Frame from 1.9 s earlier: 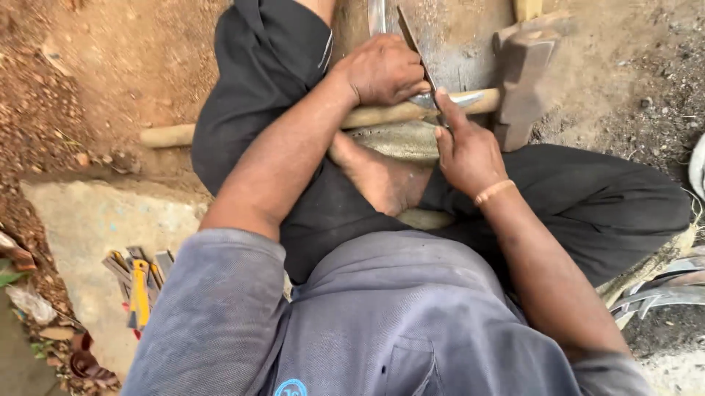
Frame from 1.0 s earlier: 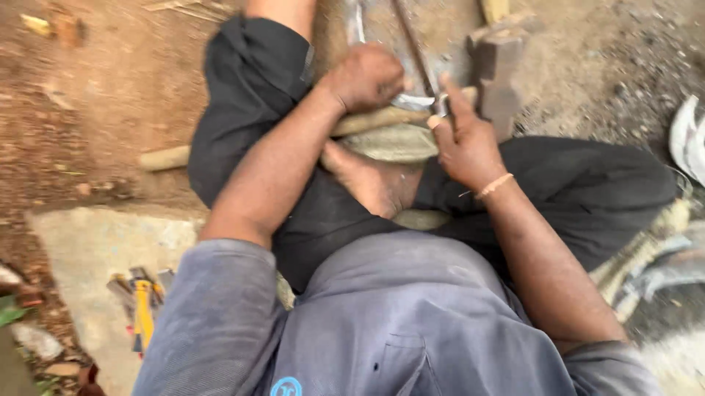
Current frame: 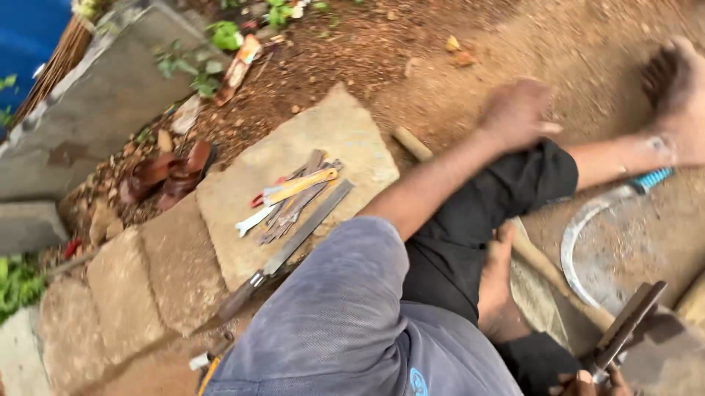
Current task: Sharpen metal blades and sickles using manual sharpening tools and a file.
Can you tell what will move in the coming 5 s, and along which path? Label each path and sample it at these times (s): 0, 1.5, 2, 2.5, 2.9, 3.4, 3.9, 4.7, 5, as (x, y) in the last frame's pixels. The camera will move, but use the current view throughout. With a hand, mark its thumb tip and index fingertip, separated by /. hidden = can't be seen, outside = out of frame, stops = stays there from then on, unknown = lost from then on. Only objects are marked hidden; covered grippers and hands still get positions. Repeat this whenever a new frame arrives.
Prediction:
metal hand file: (622, 333) (650, 295) (635, 294) (632, 292) (635, 295) (637, 240) (639, 262) (641, 284) (626, 294)
sickle with blue handle: (573, 229) (606, 251) (617, 172) (615, 177) (621, 179) (612, 172) (626, 160) (623, 169) (623, 168)
left hand: (550, 137)/(549, 102) (635, 249)/(614, 226) (625, 244)/(613, 225) (623, 249)/(605, 229) (622, 250)/(606, 229) (622, 251)/(611, 233) (622, 242)/(610, 222) (626, 243)/(606, 222) (621, 244)/(603, 223)
right hand: (585, 368)/(597, 358) (639, 348)/(664, 319) (612, 340)/(638, 313) (612, 324)/(639, 297) (611, 333)/(640, 306) (609, 297)/(638, 270) (611, 320)/(644, 295) (615, 327)/(641, 298) (604, 337)/(635, 309)

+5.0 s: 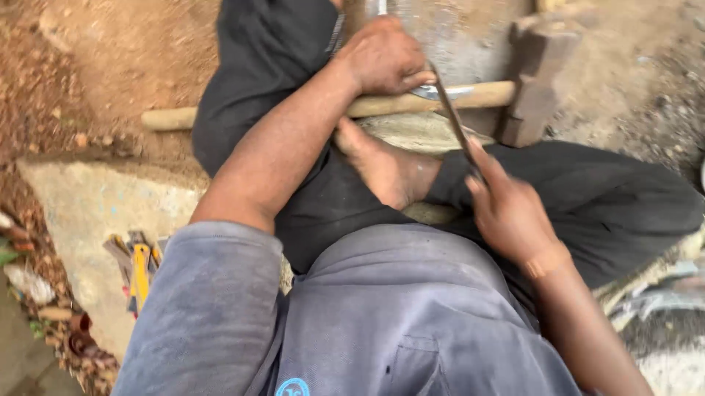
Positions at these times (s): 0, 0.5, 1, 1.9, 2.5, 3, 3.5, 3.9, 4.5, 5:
metal hand file: (457, 126) (460, 129) (426, 74) (441, 97) (472, 103) (452, 59) (444, 105) (514, 89) (446, 78) (464, 103)
sickle with blue handle: (379, 10) (383, 19) (372, 12) (372, 0) (377, 13) (378, 8) (378, 14) (428, 87) (381, 28) (384, 23)
left hand: (431, 80)/(408, 72) (431, 82)/(409, 75) (430, 84)/(409, 75) (426, 76)/(407, 68) (424, 66)/(406, 60) (425, 76)/(410, 66) (428, 81)/(412, 72) (442, 68)/(429, 61) (452, 86)/(426, 72) (453, 84)/(429, 74)
right hand: (469, 176)/(471, 133) (464, 169)/(465, 128) (446, 142)/(448, 100) (456, 162)/(462, 121) (478, 161)/(490, 114) (459, 126)/(464, 84) (458, 152)/(465, 109) (516, 158)/(530, 114) (475, 140)/(474, 104) (485, 154)/(483, 114)

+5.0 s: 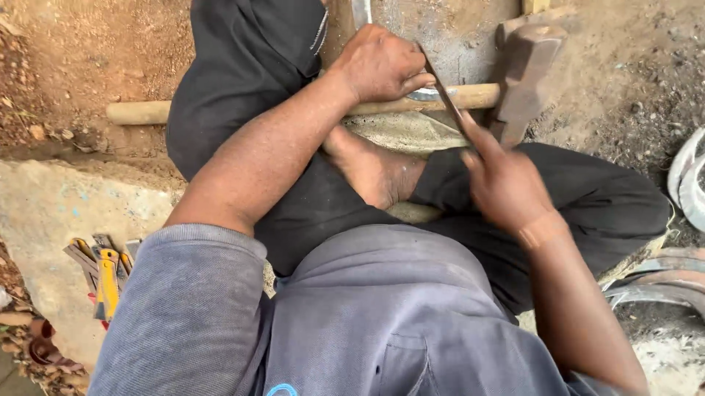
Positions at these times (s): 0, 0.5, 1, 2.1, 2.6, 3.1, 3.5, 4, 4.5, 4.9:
metal hand file: (448, 102) (462, 125) (436, 101) (452, 128) (435, 100) (417, 73) (462, 119) (443, 82) stops
right hand: (469, 154)/(467, 114) (474, 172)/(471, 130) (455, 154)/(453, 115) (464, 177)/(464, 137) (448, 155)/(449, 115) (446, 123)/(443, 86) (484, 161)/(483, 124) (467, 147)/(468, 110) (462, 143)/(462, 107) (461, 144)/(463, 106)

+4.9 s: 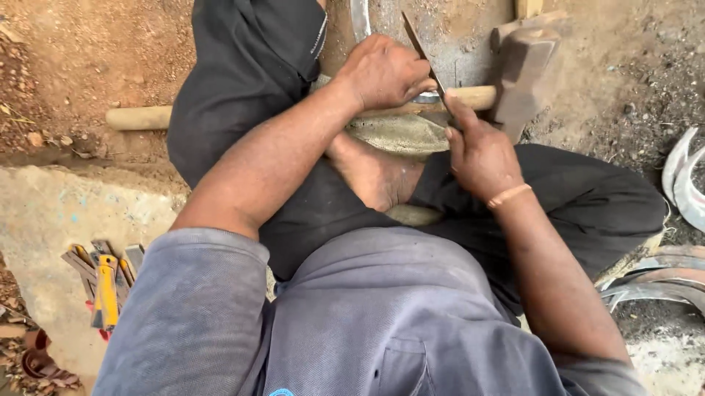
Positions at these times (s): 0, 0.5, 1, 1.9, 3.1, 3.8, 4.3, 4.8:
metal hand file: (432, 73) (456, 87) (465, 111) (458, 105) (419, 89) (454, 106) (423, 124) (463, 119)
sickle with blue handle: (360, 23) (353, 20) (359, 23) (362, 21) (337, 23) (360, 11) (354, 49) (341, 27)
left hand: (435, 83)/(414, 73) (434, 73)/(409, 72) (436, 76)/(414, 69) (438, 78)/(418, 70) (422, 78)/(407, 69) (417, 83)/(413, 75) (421, 122)/(410, 113) (397, 104)/(383, 92)
right hand: (456, 137)/(457, 99) (475, 141)/(472, 103) (479, 163)/(477, 122) (477, 159)/(476, 121) (448, 136)/(446, 97) (468, 161)/(465, 124) (445, 159)/(441, 129) (469, 166)/(482, 127)

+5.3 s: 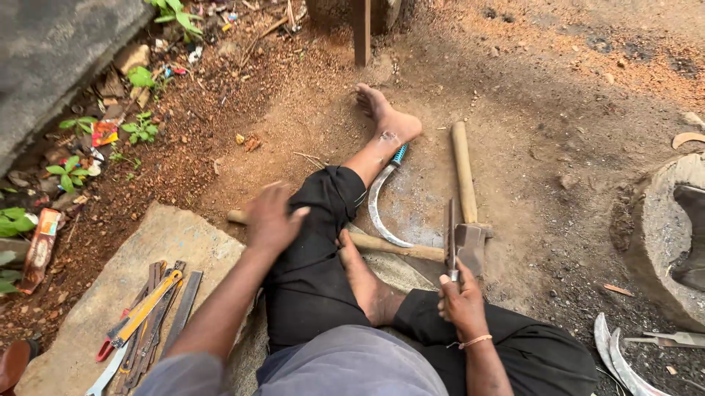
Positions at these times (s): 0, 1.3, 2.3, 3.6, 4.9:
metal hand file: (451, 244) hidden (463, 239) (429, 232) (434, 246)
left hand: (310, 211)/(290, 185) (468, 174)/(460, 150) (323, 233)/(327, 201) (424, 225)/(411, 219) (421, 228)/(410, 224)
right hand: (442, 276)/(455, 255) (417, 288)/(422, 262) (455, 276)/(472, 249) (440, 262)/(440, 239) (440, 275)/(440, 251)

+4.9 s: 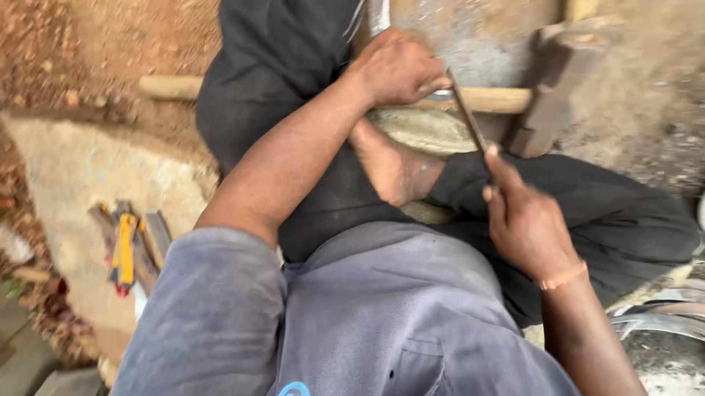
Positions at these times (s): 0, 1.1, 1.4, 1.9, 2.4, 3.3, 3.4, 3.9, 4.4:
metal hand file: (471, 126) (453, 116) (441, 80) (453, 113) (469, 128) (449, 85) (441, 66) (514, 33) (504, 81)
sickle with blue handle: (379, 19) (366, 19) (372, 18) (367, 17) (386, 19) (383, 19) (380, 12) outside outside
left hand: (445, 81)/(425, 72) (438, 81)/(420, 72) (438, 82)/(421, 73) (438, 81)/(421, 73) (442, 82)/(428, 71) (443, 86)/(431, 77) (441, 82)/(428, 74) (438, 47)/(430, 34) outside
right hand: (480, 176)/(483, 135) (471, 171)/(474, 129) (460, 148)/(465, 110) (467, 168)/(471, 125) (474, 183)/(479, 141) (460, 153)/(465, 111) (455, 142)/(462, 102) (498, 106)/(513, 63) (488, 131)/(497, 102)

